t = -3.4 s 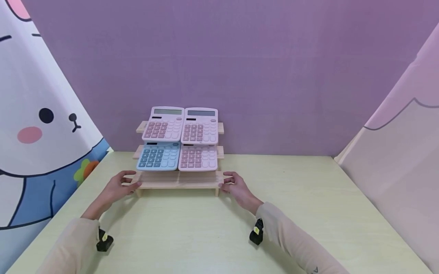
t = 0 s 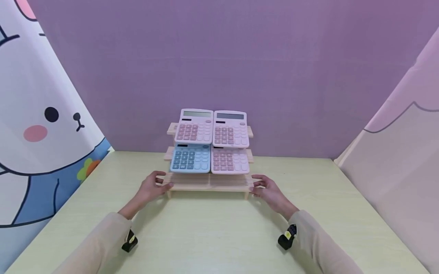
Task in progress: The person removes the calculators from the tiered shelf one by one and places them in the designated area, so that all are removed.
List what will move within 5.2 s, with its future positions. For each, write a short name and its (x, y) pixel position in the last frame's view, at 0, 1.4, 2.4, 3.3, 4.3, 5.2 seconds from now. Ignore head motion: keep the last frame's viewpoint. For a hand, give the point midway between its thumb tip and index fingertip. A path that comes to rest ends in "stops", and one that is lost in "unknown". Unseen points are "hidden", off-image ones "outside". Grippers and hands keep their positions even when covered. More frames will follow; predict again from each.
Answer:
right hand: (250, 184) (250, 184) (250, 184) (256, 179) (258, 152) (248, 144)

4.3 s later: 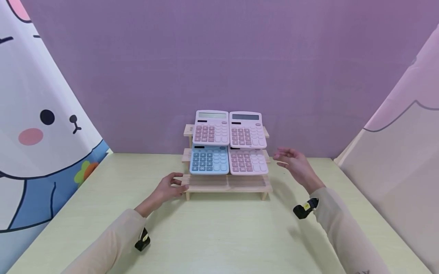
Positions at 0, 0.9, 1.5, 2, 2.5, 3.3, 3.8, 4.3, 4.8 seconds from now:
pink calculator: (247, 129) (247, 129) (247, 129) (247, 129) (247, 130) (251, 130) (258, 129) (266, 131) (277, 131)
right hand: (277, 153) (265, 144) (264, 143) (263, 143) (263, 143) (266, 143) (273, 143) (282, 145) (293, 145)

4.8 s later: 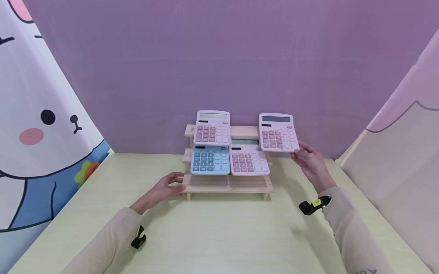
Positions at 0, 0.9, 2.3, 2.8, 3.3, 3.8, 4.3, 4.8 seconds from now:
pink calculator: (278, 132) (291, 137) (287, 164) (286, 169) stops
right hand: (294, 146) (308, 152) (303, 176) (303, 179) (302, 180) stops

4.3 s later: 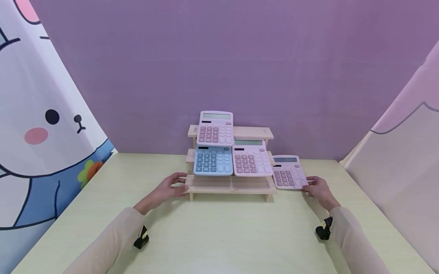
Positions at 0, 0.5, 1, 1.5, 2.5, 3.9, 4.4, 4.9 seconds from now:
right hand: (304, 184) (304, 184) (304, 184) (305, 185) (304, 177) (275, 157) (262, 153) (247, 150)

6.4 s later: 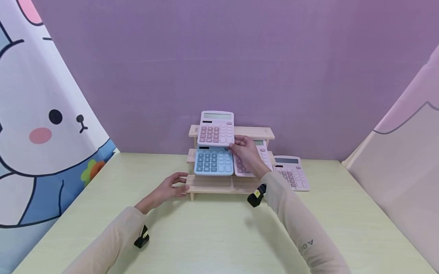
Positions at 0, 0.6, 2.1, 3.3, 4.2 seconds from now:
pink calculator: (216, 129) (217, 128) (220, 129) (232, 132) (246, 134)
right hand: (231, 141) (231, 140) (234, 141) (247, 145) (261, 148)

